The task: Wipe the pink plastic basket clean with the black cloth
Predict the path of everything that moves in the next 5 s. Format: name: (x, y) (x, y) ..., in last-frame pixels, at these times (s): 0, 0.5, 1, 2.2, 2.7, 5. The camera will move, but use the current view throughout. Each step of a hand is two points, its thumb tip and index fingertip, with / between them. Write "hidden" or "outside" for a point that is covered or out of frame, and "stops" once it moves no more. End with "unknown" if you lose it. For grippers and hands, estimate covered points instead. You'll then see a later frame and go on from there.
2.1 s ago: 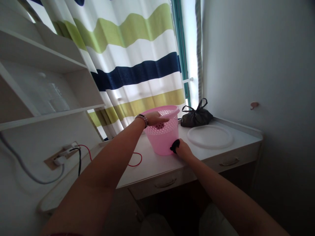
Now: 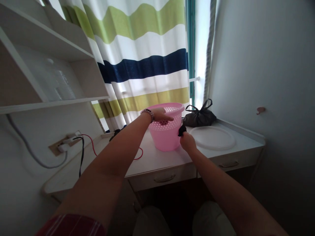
black cloth: (182, 130) (181, 142) (180, 128) (181, 122) (181, 140) (172, 134)
left hand: (174, 120)/(167, 123) (173, 121)/(167, 123) (168, 123)/(165, 124) stops
right hand: (183, 136)/(182, 136) (183, 149)/(182, 149) (182, 138)/(179, 129) (183, 132)/(179, 122) (182, 148)/(182, 148) (177, 139)/(174, 137)

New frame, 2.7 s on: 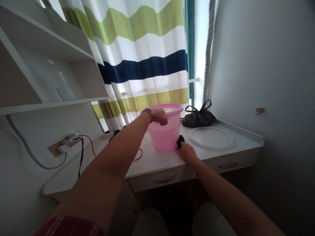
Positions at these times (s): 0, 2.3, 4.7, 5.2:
black cloth: (180, 141) (172, 135) (179, 144) (180, 128)
right hand: (181, 148)/(181, 148) (177, 140)/(174, 138) (178, 147)/(180, 143) (179, 127)/(180, 125)

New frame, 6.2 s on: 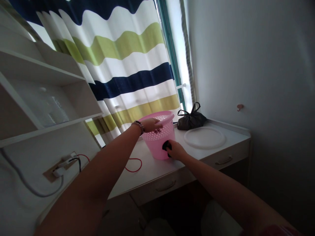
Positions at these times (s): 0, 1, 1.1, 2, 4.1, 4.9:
black cloth: (167, 147) (169, 153) (169, 152) (169, 145) hidden (174, 150)
right hand: (168, 148)/(168, 145) (171, 154)/(171, 152) (170, 152)/(170, 150) (168, 141)/(169, 140) unknown

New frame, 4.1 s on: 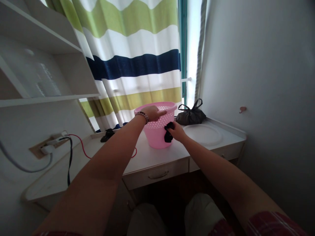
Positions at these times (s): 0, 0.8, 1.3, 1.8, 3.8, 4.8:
left hand: (165, 113)/(158, 119) (166, 112)/(158, 119) (167, 112)/(158, 119) (166, 114)/(158, 119) (165, 116)/(161, 116) (167, 115)/(160, 113)

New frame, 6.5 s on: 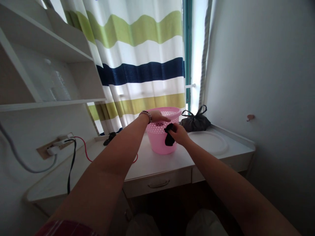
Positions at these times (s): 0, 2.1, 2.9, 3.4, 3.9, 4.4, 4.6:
black cloth: (170, 134) (175, 152) (175, 153) (174, 130) (175, 148) stops
left hand: (169, 122)/(161, 125) (164, 118)/(161, 120) unknown
right hand: (170, 130)/(171, 130) (176, 151)/(176, 149) (176, 151)/(175, 150) (173, 123)/(174, 123) (175, 149)/(176, 146) stops

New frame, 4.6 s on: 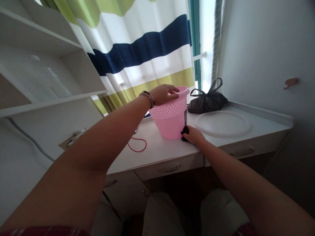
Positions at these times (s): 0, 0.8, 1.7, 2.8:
pink plastic basket: (169, 115) (169, 115) (163, 116) (160, 115)
black cloth: (185, 133) (184, 134) (176, 114) hidden
left hand: (176, 97)/(176, 95) (172, 107)/(166, 108) (180, 96)/(173, 106) (173, 97)/(163, 108)
right hand: (184, 134)/(186, 130) (183, 136)/(185, 131) (176, 105)/(175, 105) unknown

